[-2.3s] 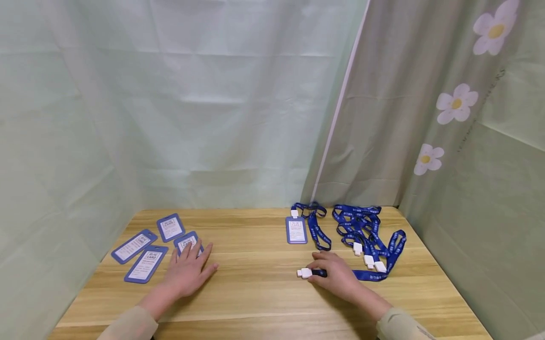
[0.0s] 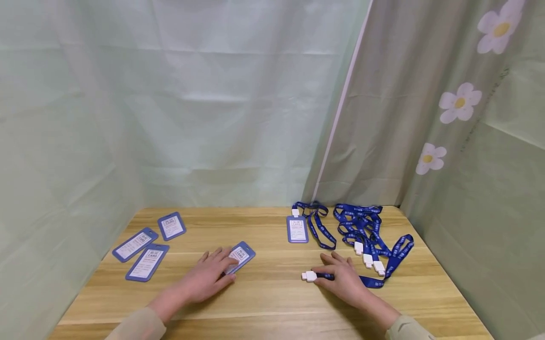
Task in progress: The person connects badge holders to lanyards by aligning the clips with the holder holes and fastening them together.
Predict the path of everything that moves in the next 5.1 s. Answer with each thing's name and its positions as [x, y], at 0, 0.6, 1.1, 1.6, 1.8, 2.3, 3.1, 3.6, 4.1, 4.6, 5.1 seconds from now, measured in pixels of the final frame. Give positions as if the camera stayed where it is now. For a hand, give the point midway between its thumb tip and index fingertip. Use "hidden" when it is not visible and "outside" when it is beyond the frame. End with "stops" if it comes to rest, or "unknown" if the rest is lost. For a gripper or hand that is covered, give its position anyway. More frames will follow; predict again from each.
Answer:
blue badge holder: [238, 258] [245, 269] [246, 270] [252, 272] [255, 273] [260, 274] [269, 276] stops
blue lanyard with white clip: [376, 282] [376, 282] [375, 283] [374, 281] [373, 280] [371, 278] [367, 277] stops
right hand: [304, 277] [304, 276] [303, 274] [301, 273] [300, 273] [297, 273] [291, 274] stops

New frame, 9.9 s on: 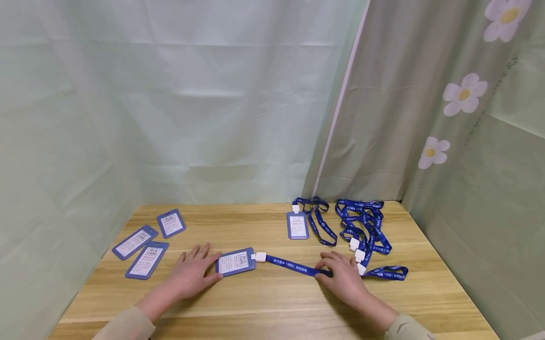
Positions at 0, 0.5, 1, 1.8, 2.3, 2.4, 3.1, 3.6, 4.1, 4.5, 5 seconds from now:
blue badge holder: [235, 263] [230, 259] [232, 256] [244, 247] [244, 244] [245, 243] [256, 234] [264, 230] [270, 227] stops
blue lanyard with white clip: [328, 273] [321, 272] [319, 277] [298, 273] [291, 271] [289, 268] [290, 242] [296, 242] stops
left hand: [213, 266] [208, 264] [210, 275] [227, 271] [232, 269] [234, 267] [254, 257] [264, 251] [270, 246] stops
right hand: [307, 275] [310, 275] [312, 293] [291, 288] [289, 300] [290, 292] [291, 259] [302, 255] [303, 246] stops

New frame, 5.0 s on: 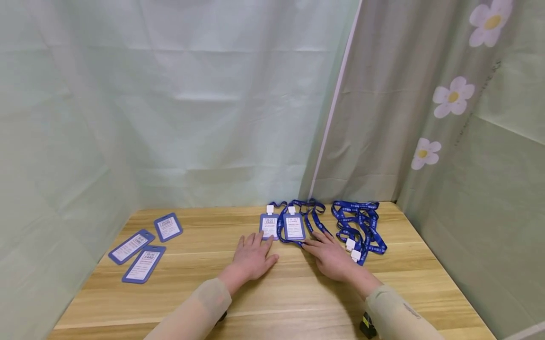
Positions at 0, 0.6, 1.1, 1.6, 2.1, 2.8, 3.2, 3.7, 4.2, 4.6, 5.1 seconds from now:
blue lanyard with white clip: [368, 236] [368, 236] [368, 236] [368, 236] [368, 236] [365, 231] [361, 233] [372, 223] [391, 218] [424, 219] [413, 268]
left hand: [266, 247] [273, 257] [291, 272] [307, 287] [324, 303] unknown
right hand: [299, 250] [319, 248] [342, 247] [352, 255] [345, 267] [339, 261] [351, 229] [378, 196] [420, 167] [455, 151] [365, 222]

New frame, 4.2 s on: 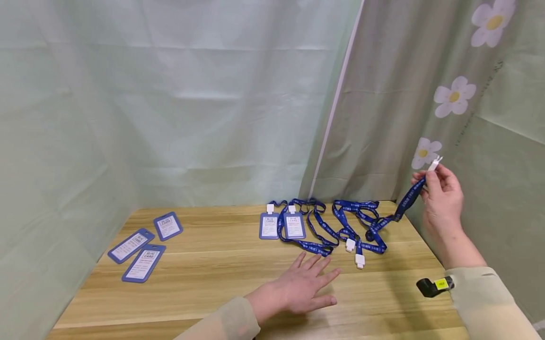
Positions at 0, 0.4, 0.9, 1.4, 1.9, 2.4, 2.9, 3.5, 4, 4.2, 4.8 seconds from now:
blue lanyard with white clip: [393, 217] [426, 218] [416, 268] [401, 276] [396, 276] [395, 276] [393, 275] stops
blue badge holder: [144, 263] [144, 263] [144, 263] [144, 263] [144, 263] [144, 263] [144, 263] [144, 263] [146, 263] [147, 262] [173, 261]
left hand: [331, 286] [330, 287] [310, 287] [290, 290] [270, 282] [227, 271] [190, 271] [161, 269] [149, 270] [150, 271] [174, 276]
right hand: [422, 166] [457, 151] [366, 221] [316, 277] [311, 279] [309, 279] [306, 268] stops

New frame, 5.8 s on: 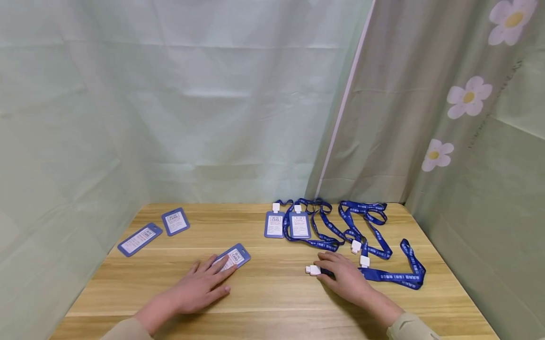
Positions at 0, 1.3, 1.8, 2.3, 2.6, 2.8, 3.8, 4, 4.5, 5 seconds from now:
blue lanyard with white clip: [396, 278] [398, 278] [397, 277] [394, 277] [391, 276] [389, 275] [374, 272] stops
blue badge holder: [227, 262] [255, 271] [259, 272] [263, 271] [265, 272] [266, 272] [253, 276] [255, 275] [260, 275] hidden
left hand: [223, 278] [237, 271] [239, 271] [243, 272] unknown
right hand: [307, 271] [308, 263] [307, 268] [305, 269] [303, 269] [300, 270] [287, 272] stops

